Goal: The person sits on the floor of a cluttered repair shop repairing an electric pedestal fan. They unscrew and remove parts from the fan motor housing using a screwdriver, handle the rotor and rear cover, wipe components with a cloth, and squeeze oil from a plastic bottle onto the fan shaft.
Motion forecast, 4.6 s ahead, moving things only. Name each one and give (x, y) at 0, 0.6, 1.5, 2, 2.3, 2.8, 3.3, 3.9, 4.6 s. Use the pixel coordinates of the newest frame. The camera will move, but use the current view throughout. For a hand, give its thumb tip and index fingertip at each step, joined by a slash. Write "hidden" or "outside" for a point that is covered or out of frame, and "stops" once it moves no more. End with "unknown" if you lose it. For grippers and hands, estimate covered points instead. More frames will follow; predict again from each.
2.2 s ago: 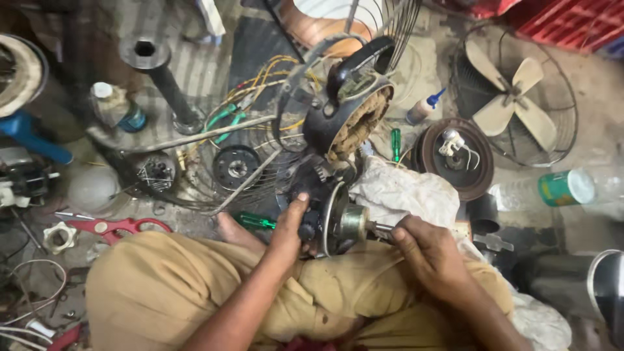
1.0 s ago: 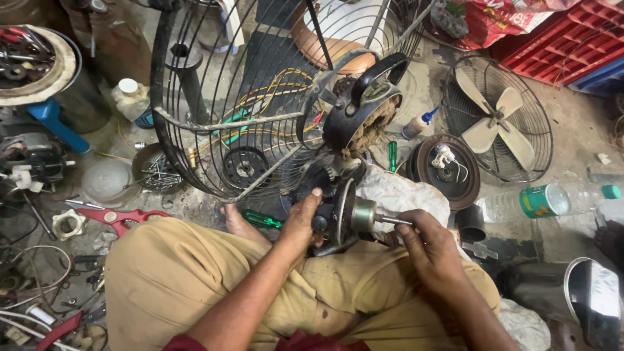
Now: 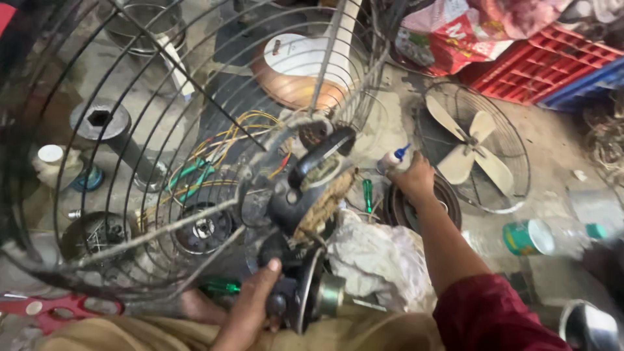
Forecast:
motor rotor with black end cover: (319, 292) (318, 292) (325, 273) (326, 274) (327, 275) (329, 274) stops
plastic oil bottle with blue nozzle: (392, 161) (430, 150) (341, 287) (335, 291) (334, 290) (339, 287) (338, 286) stops
left hand: (273, 267)/(286, 282) (272, 264)/(286, 287) (287, 244)/(302, 280) (287, 245)/(305, 279) (287, 245)/(307, 277) (289, 244)/(306, 277) stops
right hand: (378, 165)/(411, 141) (405, 162)/(428, 140) (377, 262)/(349, 250) (367, 264)/(343, 254) (363, 266)/(347, 254) (363, 264)/(351, 250) (380, 258)/(354, 249) (384, 250)/(357, 242) (377, 250)/(354, 244)

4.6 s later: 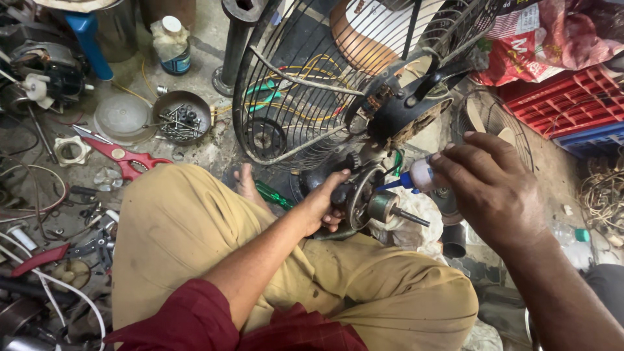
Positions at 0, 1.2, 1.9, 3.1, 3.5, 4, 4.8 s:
motor rotor with black end cover: (371, 202) (371, 203) (371, 202) (371, 201) (371, 201) (371, 201) (357, 202)
plastic oil bottle with blue nozzle: (425, 175) (425, 174) (424, 174) (420, 176) (419, 176) (414, 176) (407, 161)
left hand: (345, 171)/(347, 205) (345, 172)/(347, 206) (345, 173)/(350, 204) (345, 171)/(349, 204) (345, 171)/(349, 205) (344, 171)/(349, 204) (331, 183)/(344, 212)
right hand: (447, 171)/(434, 159) (445, 169)/(436, 158) (448, 169)/(435, 159) (443, 170)/(430, 158) (445, 171)/(429, 161) (431, 180)/(427, 162) (388, 152)/(409, 146)

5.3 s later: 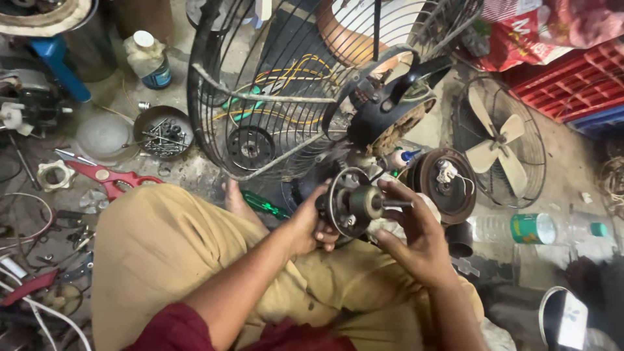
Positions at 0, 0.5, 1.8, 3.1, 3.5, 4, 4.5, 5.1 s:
motor rotor with black end cover: (356, 203) (349, 189) (347, 208) (336, 223) (333, 208) (339, 195) (345, 196) (347, 196)
plastic oil bottle with blue nozzle: (396, 160) (396, 160) (396, 160) (401, 157) (465, 172) (475, 240) (432, 226) (429, 225)
left hand: (326, 181)/(336, 218) (312, 175)/(340, 196) (337, 205)/(355, 210) (321, 197)/(349, 224) (316, 189)/(347, 213) (317, 181)/(350, 205) stops
right hand: (388, 216)/(393, 183) (384, 187)/(385, 178) (371, 212)/(369, 198) (386, 147)/(408, 142) (473, 158)/(472, 152) (469, 251)/(495, 229) (429, 226)/(459, 210) (418, 223)/(452, 203)

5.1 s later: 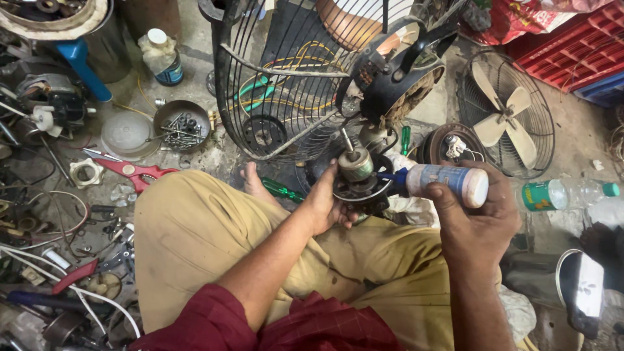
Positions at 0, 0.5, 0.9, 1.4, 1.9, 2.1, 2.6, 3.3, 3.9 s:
left hand: (332, 160)/(365, 181) (332, 160)/(364, 181) (332, 159)/(354, 178) (331, 159)/(356, 180) (332, 159)/(353, 177) stops

